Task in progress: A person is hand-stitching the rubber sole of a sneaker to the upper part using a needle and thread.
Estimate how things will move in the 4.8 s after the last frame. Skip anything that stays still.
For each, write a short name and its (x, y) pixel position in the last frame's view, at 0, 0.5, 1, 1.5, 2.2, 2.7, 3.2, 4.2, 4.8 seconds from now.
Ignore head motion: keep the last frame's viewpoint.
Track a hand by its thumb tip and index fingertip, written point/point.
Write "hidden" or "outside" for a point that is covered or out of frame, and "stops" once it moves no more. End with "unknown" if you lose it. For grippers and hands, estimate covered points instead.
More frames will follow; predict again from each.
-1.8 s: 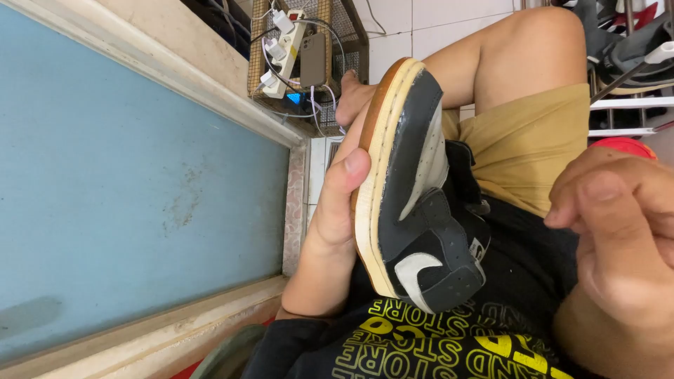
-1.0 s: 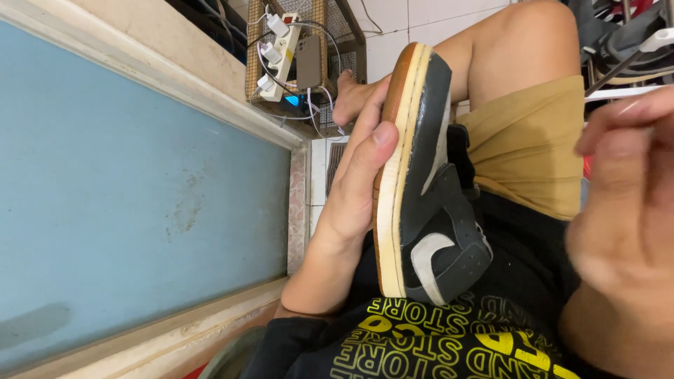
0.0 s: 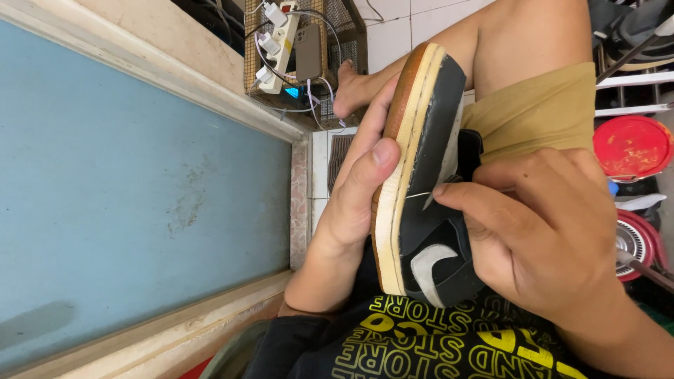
thin metal pick with bent tip: (448, 193) (451, 189) (452, 189) (453, 192) (455, 193) (455, 193) (456, 192) (477, 215) (451, 231)
right hand: (476, 185)/(440, 187) (483, 181)/(444, 184) (483, 181)/(447, 184) (472, 195)/(447, 186) (465, 186)/(450, 192) (459, 193)/(452, 194) (460, 192)/(449, 195) (493, 215)/(437, 214) (423, 215)/(432, 195)

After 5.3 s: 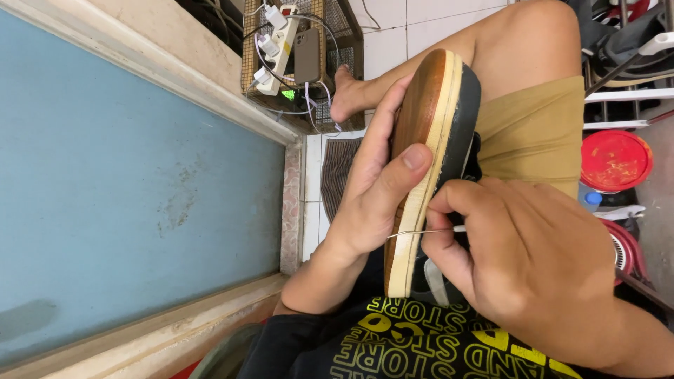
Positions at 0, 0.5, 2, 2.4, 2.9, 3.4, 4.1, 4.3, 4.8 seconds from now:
thin metal pick with bent tip: (457, 228) (482, 231) hidden (650, 155) (469, 229) (457, 194) (449, 204) stops
left hand: (420, 150)/(414, 78) (402, 145)/(405, 82) (389, 133)/(428, 79) (389, 129)/(427, 82) (395, 129)/(437, 76) (374, 119)/(368, 101) (392, 128)/(437, 88) (391, 129)/(433, 86) (396, 131)/(438, 86)
right hand: (442, 202)/(454, 212) (440, 235)/(450, 240) (655, 178)/(671, 189) (581, 131)/(600, 137) (402, 250)/(405, 206) (457, 192)/(453, 190) (451, 217)/(439, 199) stops

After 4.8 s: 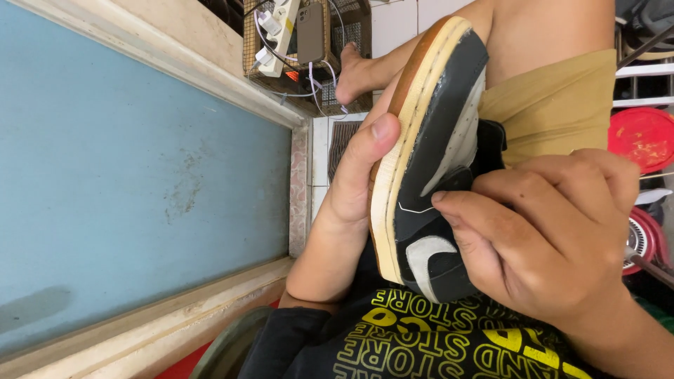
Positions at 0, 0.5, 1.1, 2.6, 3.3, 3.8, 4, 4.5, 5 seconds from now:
black and grey Nike sneaker: (429, 163) (431, 163) (433, 162) (434, 165) (443, 165) (440, 166) stops
thin metal pick with bent tip: (453, 203) (461, 197) (469, 196) (461, 195) (472, 192) (467, 198) (465, 199) (467, 198) (492, 203)
left hand: (393, 118)/(444, 64) (397, 122)/(445, 59) (402, 122)/(453, 57) (402, 121)/(453, 56) (415, 125)/(450, 52) (411, 125)/(458, 53) (409, 126)/(455, 54) (410, 123)/(453, 53) (406, 121)/(444, 52)
right hand: (457, 212)/(446, 195) (464, 204)/(455, 188) (480, 186)/(451, 187) (480, 192)/(448, 189) (488, 183)/(479, 182) (473, 197)/(460, 189) (471, 200)/(461, 191) (493, 191)/(454, 193) (495, 201)/(454, 197)

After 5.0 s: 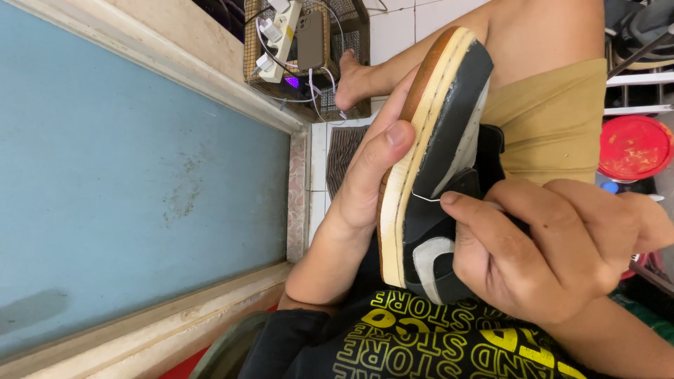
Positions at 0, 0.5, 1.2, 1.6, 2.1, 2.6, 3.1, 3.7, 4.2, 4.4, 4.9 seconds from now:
thin metal pick with bent tip: (490, 204) (480, 210) (503, 213) (466, 241) (476, 225) (495, 207) (477, 191) (472, 185) stops
left hand: (408, 126)/(442, 61) (406, 125)/(440, 59) (422, 125)/(443, 55) (426, 123)/(437, 61) (428, 127)/(440, 64) (430, 131)/(444, 64) (418, 125)/(434, 58) stops
right hand: (492, 202)/(453, 199) (477, 205)/(454, 204) (426, 214)/(442, 175) (425, 208)/(434, 191) (425, 206)/(434, 201) (428, 219)/(454, 183) (487, 190)/(478, 185) (503, 177)/(466, 179) (499, 180)/(465, 181) (496, 182)/(466, 183) (489, 182)/(471, 184)

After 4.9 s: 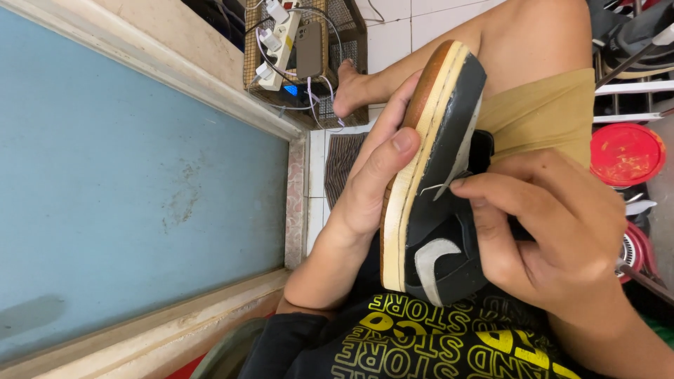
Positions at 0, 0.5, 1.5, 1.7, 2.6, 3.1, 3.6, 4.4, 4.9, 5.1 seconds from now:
black and grey Nike sneaker: (434, 173) (434, 173) (434, 173) (434, 173) (434, 174) (434, 174) (363, 149) (421, 80) outside outside
thin metal pick with bent tip: (463, 186) (463, 186) (463, 187) (462, 186) (466, 187) (496, 179) hidden hidden outside hidden
left hand: (412, 131)/(428, 70) (411, 133)/(428, 70) (412, 133)/(427, 72) (412, 133)/(427, 71) (414, 135)/(428, 72) (416, 128)/(426, 67) (240, 110)/(279, 67) (262, 111)/(292, 63) (498, 149)/(495, 86) (504, 203)/(518, 172)
right hand: (478, 182)/(460, 185) (487, 179)/(458, 181) (491, 183)/(459, 184) (489, 183)/(460, 184) (483, 182)/(465, 184) (437, 177)/(466, 140) (480, 212)/(528, 182) (565, 153)/(604, 84) outside outside

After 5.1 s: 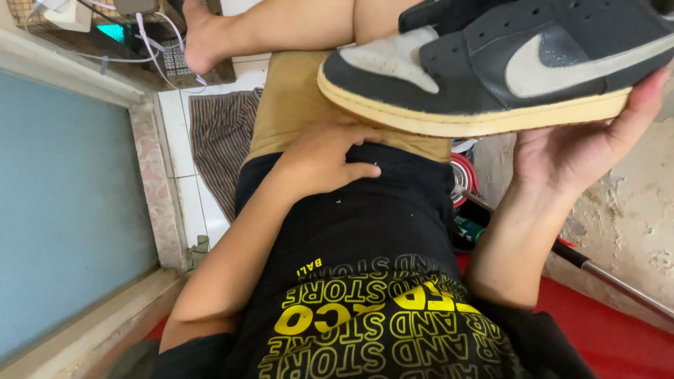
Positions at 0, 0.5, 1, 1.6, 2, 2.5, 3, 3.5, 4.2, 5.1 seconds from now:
black and grey Nike sneaker: (500, 69) (488, 82) (490, 90) (440, 122) (450, 131) (402, 126) (377, 133) (372, 136) (372, 137) (359, 134)
thin metal pick with bent tip: hidden hidden hidden hidden hidden (498, 183) (481, 202) (460, 203) (458, 201) (461, 192)
left hand: (374, 167)/(378, 137) (350, 194)/(348, 159) (404, 186)/(414, 148) (402, 141)/(401, 70) (426, 179)/(436, 119) (404, 167)/(397, 117) (390, 166)/(367, 115) (387, 163)/(364, 120) (390, 165)/(362, 120) (382, 153)/(354, 118)
right hand: (658, 77)/(632, 16) (608, 97)/(588, 50) (613, 99)/(590, 54) (559, 89)/(529, 63) (579, 57)/(524, 48) (509, 173)/(510, 171) (458, 197)/(467, 187) (455, 197)/(464, 190) (450, 197)/(465, 186) (439, 179)/(448, 178)

